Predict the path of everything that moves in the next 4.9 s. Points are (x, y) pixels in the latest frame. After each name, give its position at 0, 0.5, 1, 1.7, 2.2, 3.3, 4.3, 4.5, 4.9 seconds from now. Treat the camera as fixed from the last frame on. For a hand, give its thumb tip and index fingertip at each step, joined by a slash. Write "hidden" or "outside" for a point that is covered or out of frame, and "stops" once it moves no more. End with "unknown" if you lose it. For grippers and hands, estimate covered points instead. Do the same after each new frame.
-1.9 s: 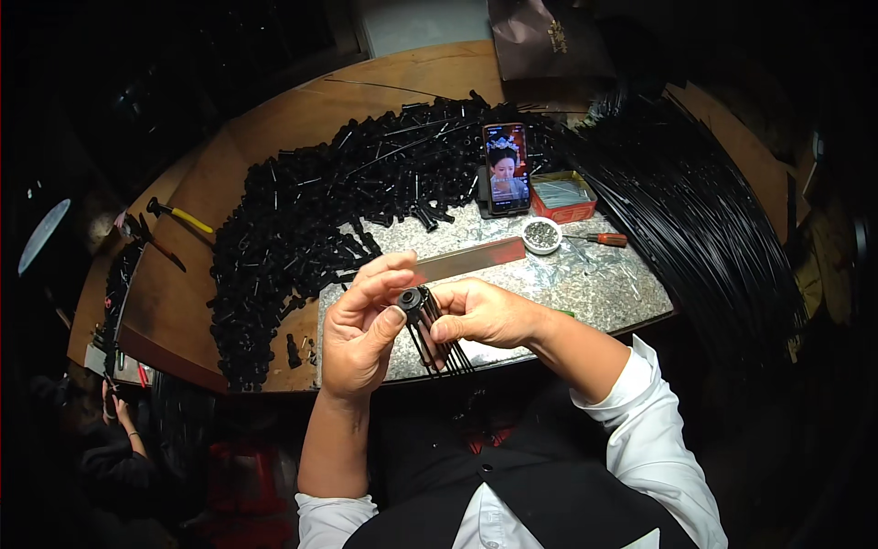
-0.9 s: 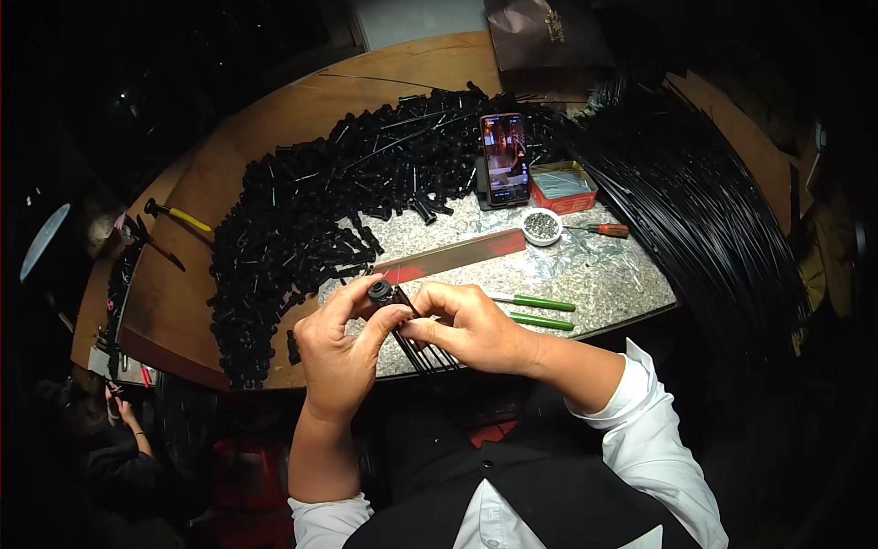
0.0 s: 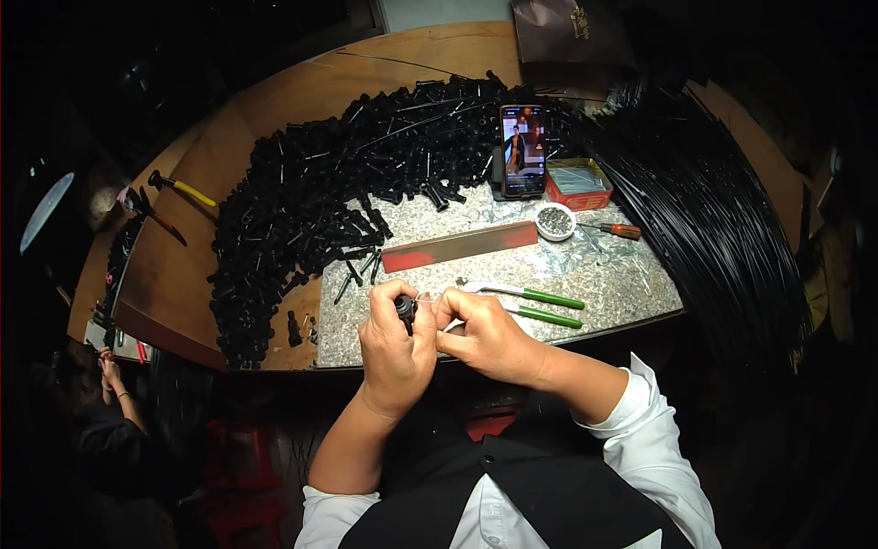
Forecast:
black umbrella rib assembly with round hub: (406, 309) (381, 323) (384, 335) (414, 348) (418, 349) (419, 381) (427, 368) (424, 367) (419, 366)
green-handled pincers: (521, 302) (507, 298) (505, 277) (490, 300) (496, 325) (490, 412) (485, 374) (485, 375) (488, 368)
left hand: (421, 300)/(410, 293) (402, 313)/(396, 310) (408, 322)/(399, 326) (463, 357)/(421, 317) (474, 347)/(442, 330) (460, 416)/(448, 379) (468, 404)/(455, 351) (469, 399)/(449, 347) (470, 389)/(441, 342)
right hand: (432, 334)/(446, 326) (522, 317)/(537, 301) (530, 306)/(542, 299) (535, 286)/(538, 268) (540, 314)/(548, 304) (528, 413)/(524, 434) (546, 384)/(512, 354) (531, 392)/(510, 370) (517, 387)/(522, 371)

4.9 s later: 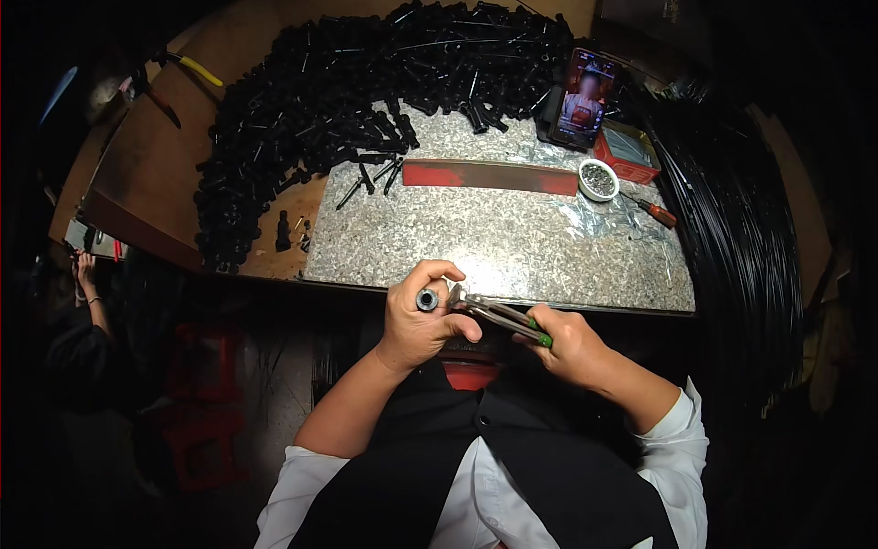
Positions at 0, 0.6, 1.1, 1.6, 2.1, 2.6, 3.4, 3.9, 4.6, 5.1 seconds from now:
black umbrella rib assembly with round hub: (427, 299) (409, 310) (410, 309) (438, 302) (436, 309) (430, 311) (420, 312) (384, 301) (405, 305) (413, 307)
green-handled pincers: (502, 317) (575, 159) (562, 158) (486, 278) (456, 293) (443, 306) (445, 333) (481, 250) (492, 316) (495, 320)
left hand: (482, 338)/(455, 276) (469, 333)/(437, 273) (472, 331)/(438, 274) (494, 332)/(459, 264) (490, 349)/(461, 267) (486, 348)/(462, 269) (477, 329)/(444, 265) (432, 341)/(409, 249) (472, 331)/(438, 274) (476, 334)/(448, 273)
right hand: (520, 343)/(530, 328) (601, 184)/(607, 180) (597, 179)/(599, 176) (482, 296)/(488, 282) (452, 315)/(466, 302) (459, 320)/(465, 301) (447, 323)/(453, 309) (462, 324)/(474, 293) (529, 321)/(508, 274) (546, 328)/(508, 281)

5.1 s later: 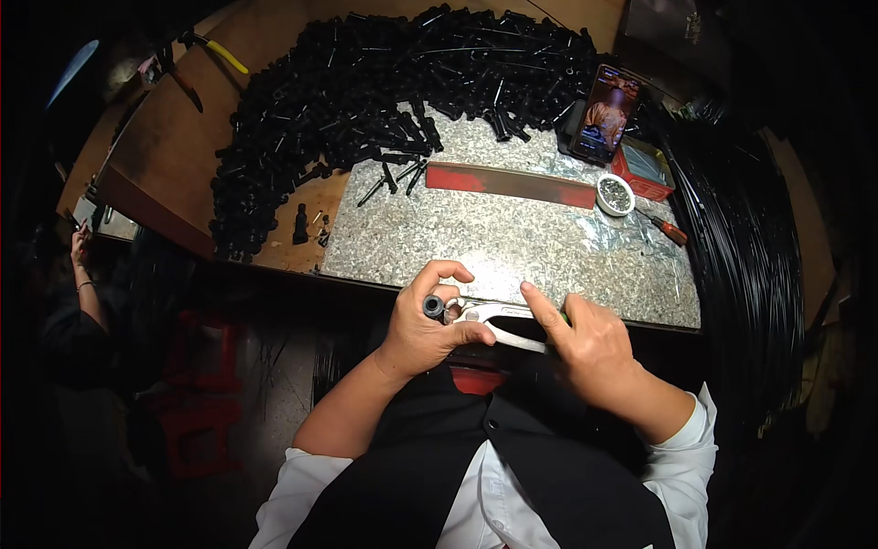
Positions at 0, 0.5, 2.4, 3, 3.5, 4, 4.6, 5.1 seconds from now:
green-handled pincers: (508, 325) (512, 334) (587, 265) stops
bunch of thin black umbrella ribs: hidden hidden (695, 201) (717, 198) (735, 188) (799, 178) (705, 82) (594, 131)
left hand: (496, 337)/(469, 276) (489, 362)/(464, 277) (341, 329)/(320, 312) (404, 329)/(387, 311) (423, 356)/(413, 320) (428, 360)/(421, 329) (482, 276)/(484, 246) (446, 222)/(445, 202)
right hand: (559, 336)/(528, 287) (561, 349)/(529, 310) (710, 213)/(713, 205) (720, 205)/(727, 209) (740, 202)/(750, 207) (799, 191)/(802, 217) (737, 142)/(726, 171) (645, 158)/(642, 191)

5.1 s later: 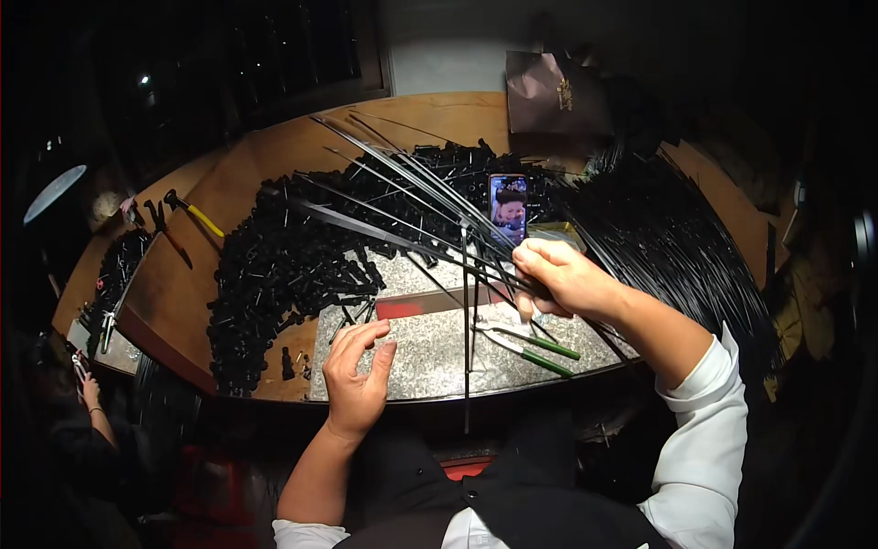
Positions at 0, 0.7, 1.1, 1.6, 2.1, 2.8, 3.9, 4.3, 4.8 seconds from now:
bunch of thin black umbrella ribs: (473, 247) (468, 269) (446, 276) (406, 296) (415, 311) (407, 352) (444, 346) (441, 339) (443, 332)
single black umbrella rib: hidden hidden hidden hidden hidden hidden (463, 360) (519, 333) (630, 197)
left hand: (389, 342)/(386, 329) (391, 338)/(386, 322) (400, 337)/(353, 298) (458, 322)/(410, 274) (385, 264)/(383, 257) (441, 379)/(461, 351) (467, 417)/(463, 364) stops
right hand: (517, 251)/(523, 275) (500, 262)/(506, 289) (478, 314)/(498, 311) (456, 347)/(471, 334) (510, 402)/(506, 398) (467, 434)/(473, 436) (473, 411)/(474, 400) (548, 352)/(545, 350) (639, 211)/(640, 206)

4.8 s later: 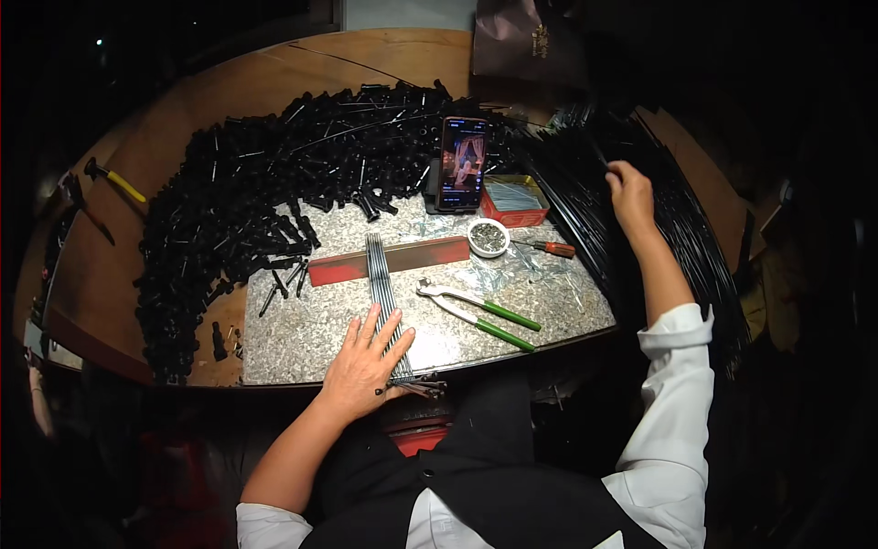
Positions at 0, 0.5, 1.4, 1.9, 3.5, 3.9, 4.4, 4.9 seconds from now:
right hand: (610, 174)/(611, 168) (431, 281)/(438, 278) (383, 278)/(397, 266) (374, 276)/(388, 261) (479, 257)/(487, 251) (428, 257)/(414, 244) (383, 246)/(366, 234) (400, 236)/(381, 223)

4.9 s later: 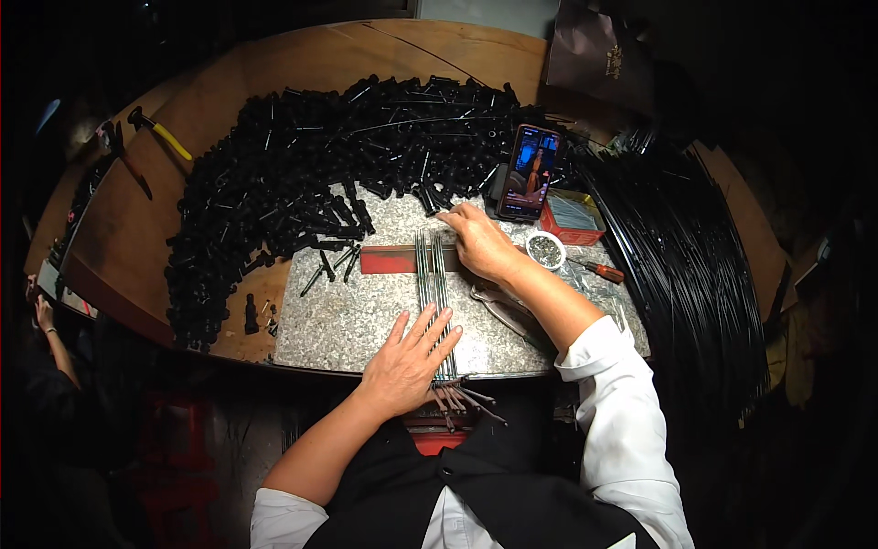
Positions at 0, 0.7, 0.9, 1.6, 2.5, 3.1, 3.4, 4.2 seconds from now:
left hand: (457, 392)/(456, 329) (456, 393)/(451, 327) (456, 393)/(448, 328) (431, 367)/(459, 334) (455, 390)/(447, 328) stops
right hand: (461, 235)/(443, 219) (596, 209)/(590, 204) (594, 212)/(588, 208) (586, 216)/(582, 216) (477, 246)/(473, 242) (474, 246)/(472, 242) (475, 242)/(474, 238) (464, 234)/(464, 229)

